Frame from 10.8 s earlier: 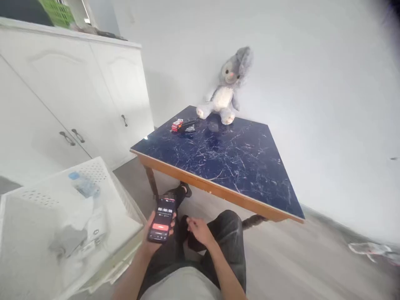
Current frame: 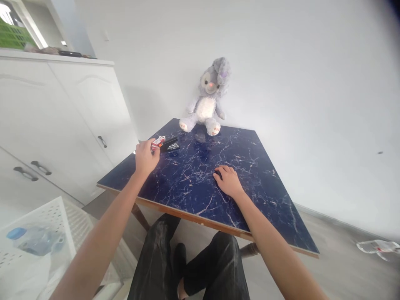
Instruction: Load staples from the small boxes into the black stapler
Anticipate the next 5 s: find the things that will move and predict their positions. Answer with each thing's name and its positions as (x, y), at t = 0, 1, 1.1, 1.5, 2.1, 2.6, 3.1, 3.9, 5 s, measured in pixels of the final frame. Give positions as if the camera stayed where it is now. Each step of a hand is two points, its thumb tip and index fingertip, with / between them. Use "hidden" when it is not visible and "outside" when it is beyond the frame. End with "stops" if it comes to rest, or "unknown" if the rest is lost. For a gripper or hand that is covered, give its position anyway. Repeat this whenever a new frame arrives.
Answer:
black stapler: (169, 144) (169, 144) (172, 145) (176, 146) (178, 148) (178, 148) (175, 148) (171, 146) (171, 144)
left hand: (155, 149)/(154, 143) (164, 151)/(164, 145) (165, 150)/(166, 144) (173, 148)/(173, 142) (159, 148)/(156, 144) (165, 151)/(164, 143) (164, 153)/(167, 143) (162, 153)/(167, 143) (166, 153)/(164, 140)
right hand: (215, 174)/(215, 171) (214, 172)/(214, 170) (212, 168)/(213, 167) (208, 156)/(206, 157) (206, 159)/(204, 160) (188, 154)/(190, 144) (179, 151)/(183, 142) (179, 150)/(181, 139) (179, 149)/(179, 138)

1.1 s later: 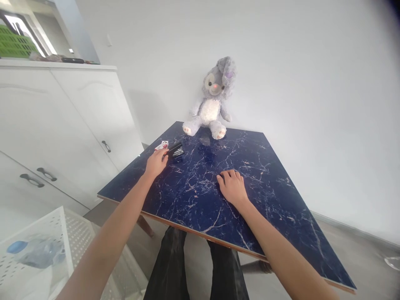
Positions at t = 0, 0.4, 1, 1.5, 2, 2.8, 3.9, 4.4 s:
left hand: (168, 156)/(169, 149) (176, 154)/(176, 147) (161, 153)/(159, 149) (168, 156)/(166, 148) (167, 158)/(169, 147) (165, 159)/(170, 148) (170, 159)/(167, 145) (165, 156)/(166, 148)
right hand: (219, 175)/(219, 174) (214, 162)/(212, 163) (212, 166)/(210, 166) (193, 159)/(195, 149) (183, 157)/(187, 146) (183, 155)/(184, 143) (182, 154)/(182, 142) (181, 154)/(181, 143)

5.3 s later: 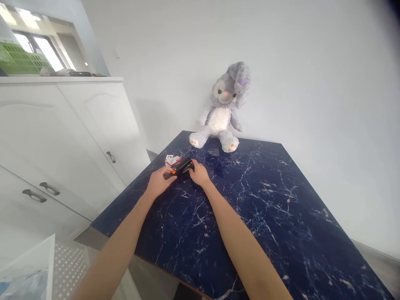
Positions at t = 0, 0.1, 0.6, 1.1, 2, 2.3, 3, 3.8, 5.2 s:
black stapler: (182, 167) (183, 168) (184, 172) (184, 173) (185, 180) stops
small red and white staple box: (174, 160) (174, 160) (171, 162) (168, 160) (187, 171) (182, 170) (180, 172) (176, 175) (179, 173)
left hand: (175, 177)/(174, 172) (176, 176)/(175, 170) (166, 164)/(167, 161) (165, 163)/(169, 159) (182, 170)/(183, 167) (178, 168)/(180, 165) (176, 168)/(178, 165) stops
right hand: (191, 169)/(189, 161) (192, 169)/(190, 161) (193, 172)/(191, 170) (195, 170)/(194, 165) (198, 170)/(197, 166) (200, 172)/(196, 168) (193, 175)/(192, 173) (189, 177)/(187, 177) (190, 174)/(190, 175)

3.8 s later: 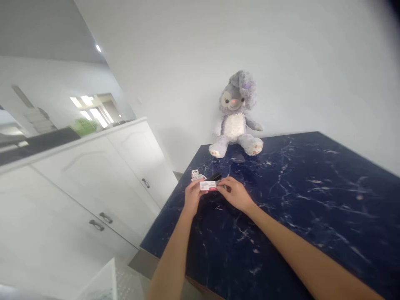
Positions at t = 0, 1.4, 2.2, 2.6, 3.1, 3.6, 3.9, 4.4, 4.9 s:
silver strip of staples: hidden hidden hidden hidden hidden (221, 175) (222, 176) (229, 165) (221, 173)
right hand: (222, 186)/(220, 186) (222, 182)/(222, 184) (226, 186)/(225, 186) (228, 187)/(228, 188) (224, 180)/(223, 180) (222, 176)/(221, 176) (223, 177)/(222, 178) (229, 167)/(227, 169) (222, 176)/(222, 178)

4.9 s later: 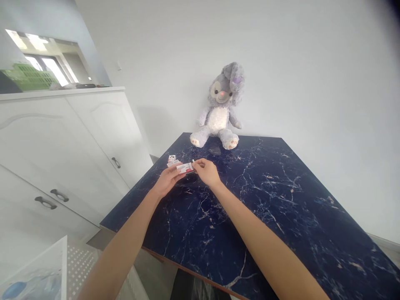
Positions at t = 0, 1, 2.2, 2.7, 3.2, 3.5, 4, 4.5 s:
small red and white staple box: (184, 168) (189, 173) (188, 169) (171, 167) (174, 164) stops
silver strip of staples: (193, 162) hidden hidden hidden hidden hidden (210, 161) (203, 168)
left hand: (182, 170)/(184, 164) (187, 175)/(188, 168) (183, 171)/(183, 166) (172, 169)/(171, 167) (179, 174)/(179, 169) stops
right hand: (194, 164)/(193, 166) (195, 173)/(197, 173) (197, 169)/(197, 168) (207, 167)/(202, 164) (197, 170)/(195, 165) (204, 170)/(203, 165) (211, 162)/(208, 162) (205, 168)/(202, 168)

